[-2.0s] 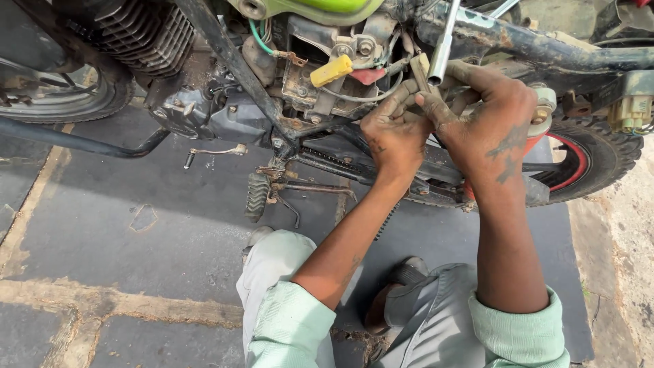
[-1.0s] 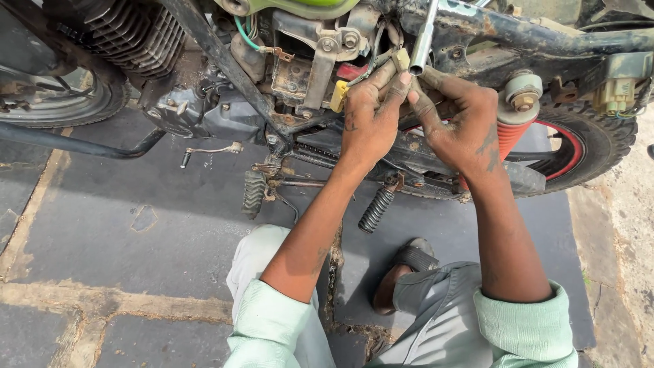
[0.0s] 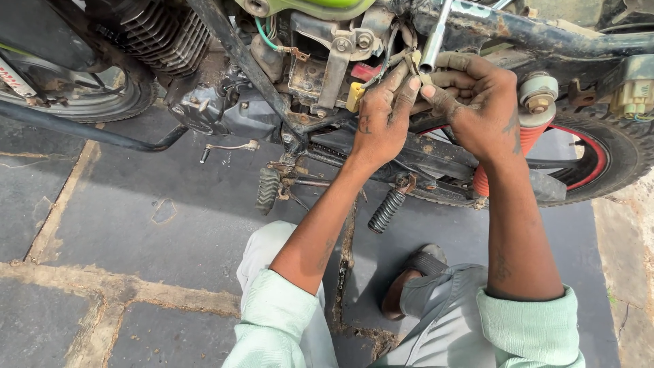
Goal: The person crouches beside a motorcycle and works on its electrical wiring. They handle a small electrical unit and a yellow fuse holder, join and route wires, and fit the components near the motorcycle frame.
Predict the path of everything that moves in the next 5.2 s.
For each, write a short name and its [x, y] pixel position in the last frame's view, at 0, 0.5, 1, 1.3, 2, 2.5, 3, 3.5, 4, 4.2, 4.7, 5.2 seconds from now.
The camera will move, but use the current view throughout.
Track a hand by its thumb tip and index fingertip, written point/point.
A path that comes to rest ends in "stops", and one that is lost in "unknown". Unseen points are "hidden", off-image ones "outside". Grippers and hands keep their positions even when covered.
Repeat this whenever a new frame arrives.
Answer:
left hand: [416, 81]/[418, 59] [411, 78]/[420, 59] [406, 80]/[418, 57] [409, 80]/[410, 57] [402, 85]/[407, 55] [406, 85]/[411, 58] [412, 86]/[410, 60] [421, 89]/[411, 58] [419, 88]/[409, 58] [414, 88]/[409, 55] [422, 93]/[414, 57] [427, 97]/[416, 70]
right hand: [422, 89]/[432, 62] [443, 75]/[442, 65] [444, 71]/[444, 62] [440, 95]/[450, 53] [436, 98]/[441, 70] [421, 106]/[438, 54] [432, 109]/[445, 56] [429, 92]/[438, 61] [430, 96]/[437, 70] [431, 98]/[435, 74] [426, 101]/[430, 79] [445, 92]/[441, 88]

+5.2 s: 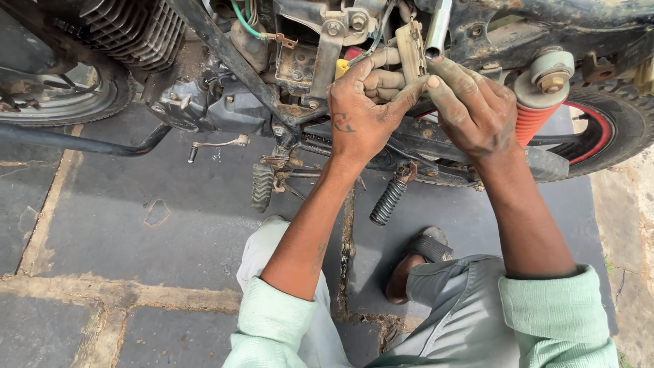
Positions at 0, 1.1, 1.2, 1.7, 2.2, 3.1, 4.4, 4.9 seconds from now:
beige plastic fuse case: [411, 52] [402, 46] [400, 47] [408, 51] [407, 51] [402, 66] [410, 50] [422, 52]
small glass tube fuse: hidden hidden hidden hidden hidden hidden [413, 80] [408, 92]
left hand: [421, 83]/[407, 54] [411, 77]/[397, 44] [409, 78]/[395, 46] [415, 80]/[404, 43] [411, 84]/[395, 36] [417, 91]/[407, 73] [402, 82]/[405, 64] [407, 97]/[409, 75]
right hand: [440, 76]/[436, 73] [423, 76]/[433, 66] [419, 76]/[429, 66] [435, 67]/[437, 50] [425, 65]/[427, 46] [421, 59]/[427, 45] [421, 90]/[427, 72] [426, 102]/[423, 85]

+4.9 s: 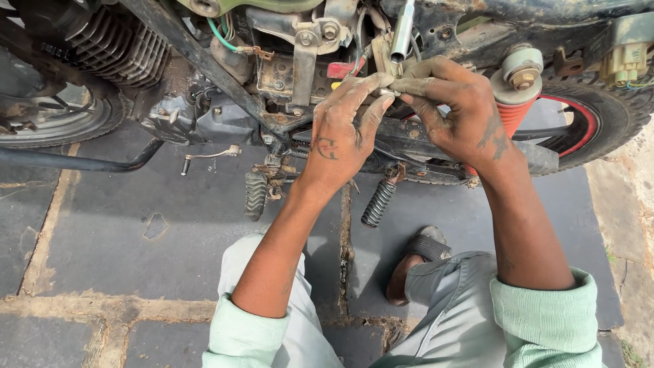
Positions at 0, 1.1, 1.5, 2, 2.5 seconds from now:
small glass tube fuse: [388, 93] [400, 79] [396, 88] [407, 98] [399, 125]
left hand: [387, 98]/[387, 76] [396, 98]/[392, 79] [389, 104]/[390, 88] [390, 108]/[392, 89] [381, 126]/[395, 110]
right hand: [406, 102]/[402, 85] [410, 79]/[408, 78] [439, 54]/[424, 60] [407, 108]/[416, 75] [405, 133]/[397, 127]

